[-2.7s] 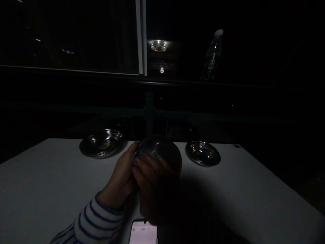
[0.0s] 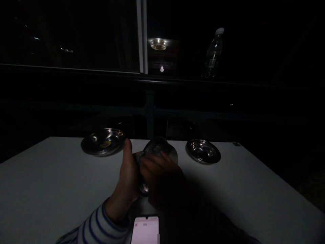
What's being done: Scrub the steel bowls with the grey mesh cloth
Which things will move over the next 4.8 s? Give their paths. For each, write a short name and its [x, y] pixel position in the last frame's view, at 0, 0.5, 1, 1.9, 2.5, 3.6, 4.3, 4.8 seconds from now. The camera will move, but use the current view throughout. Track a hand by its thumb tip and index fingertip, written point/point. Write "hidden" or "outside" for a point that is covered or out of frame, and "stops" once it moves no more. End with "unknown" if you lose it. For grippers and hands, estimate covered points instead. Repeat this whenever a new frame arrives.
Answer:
deep steel bowl: [157, 163] [156, 166] [153, 160] [158, 168] [155, 169] [158, 154] [159, 163] [157, 156]
grey mesh cloth: [147, 157] [162, 142] [168, 139] [151, 151] [148, 151] [183, 132] [175, 135] [142, 162]
left hand: [133, 143]/[150, 153] [141, 144]/[147, 149] [136, 145]/[141, 145] [146, 147]/[152, 153] [143, 150]/[150, 153] [132, 141]/[141, 138] [141, 143]/[146, 145] [131, 141]/[139, 143]
right hand: [145, 183]/[139, 167] [164, 161]/[158, 143] [168, 158]/[164, 139] [159, 167]/[152, 152] [145, 179]/[139, 159] [188, 143]/[183, 128] [183, 149]/[173, 132] [142, 191]/[131, 172]

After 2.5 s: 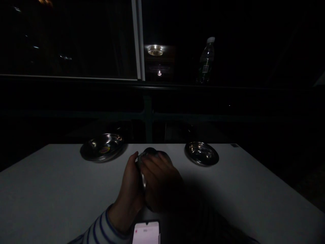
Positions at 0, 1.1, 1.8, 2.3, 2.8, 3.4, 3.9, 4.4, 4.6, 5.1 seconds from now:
deep steel bowl: [154, 173] [156, 158] [157, 167] [155, 160] [158, 167] [155, 161] [158, 165] [153, 164] [151, 161] [161, 160]
grey mesh cloth: [146, 155] [180, 136] [172, 139] [140, 167] [171, 143] [145, 152] [175, 145] [144, 158] [168, 145] [196, 143]
left hand: [142, 155]/[148, 158] [131, 146]/[139, 143] [140, 148]/[144, 149] [130, 146]/[137, 148] [141, 148]/[150, 150] [137, 150]/[142, 148] [143, 150]/[150, 150] [138, 150]/[142, 148] [138, 147]/[141, 144] [135, 144]/[143, 142]
right hand: [144, 183]/[138, 164] [185, 146]/[179, 132] [180, 153]/[170, 136] [141, 196]/[130, 177] [178, 146]/[167, 135] [146, 181]/[141, 157] [178, 145]/[171, 132] [151, 177]/[143, 159] [175, 155]/[168, 143] [206, 138]/[198, 129]

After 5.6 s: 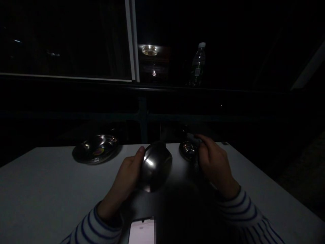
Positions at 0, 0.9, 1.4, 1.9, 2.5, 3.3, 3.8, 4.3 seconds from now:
deep steel bowl: [155, 167] [157, 171] [160, 176] [162, 184] stops
grey mesh cloth: [194, 144] [197, 170] [194, 173] [193, 176] [194, 174] [182, 168] [177, 162] [190, 161]
left hand: [147, 150]/[148, 168] [167, 190]/[166, 187] [172, 191]/[169, 185] unknown
right hand: [202, 145]/[195, 136] [204, 164]/[198, 160] [198, 166]/[193, 163] [198, 168]/[193, 165] [196, 162]/[190, 158] [187, 158]/[180, 151] [200, 147]/[195, 145] [217, 141]/[211, 136]

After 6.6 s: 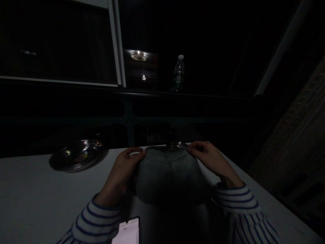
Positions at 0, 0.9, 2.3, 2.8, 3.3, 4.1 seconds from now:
grey mesh cloth: [170, 176] [165, 160] [161, 164] [172, 165] [172, 166] [158, 165]
left hand: [149, 151]/[144, 150] [138, 152]/[137, 153] [152, 155]/[152, 146] [161, 161]/[158, 162] [160, 162]/[159, 167] [151, 148]/[150, 151]
right hand: [188, 148]/[185, 151] [194, 146]/[192, 145] [176, 154]/[173, 140] [177, 153]/[174, 142] [179, 148]/[172, 143] [170, 160]/[165, 145]

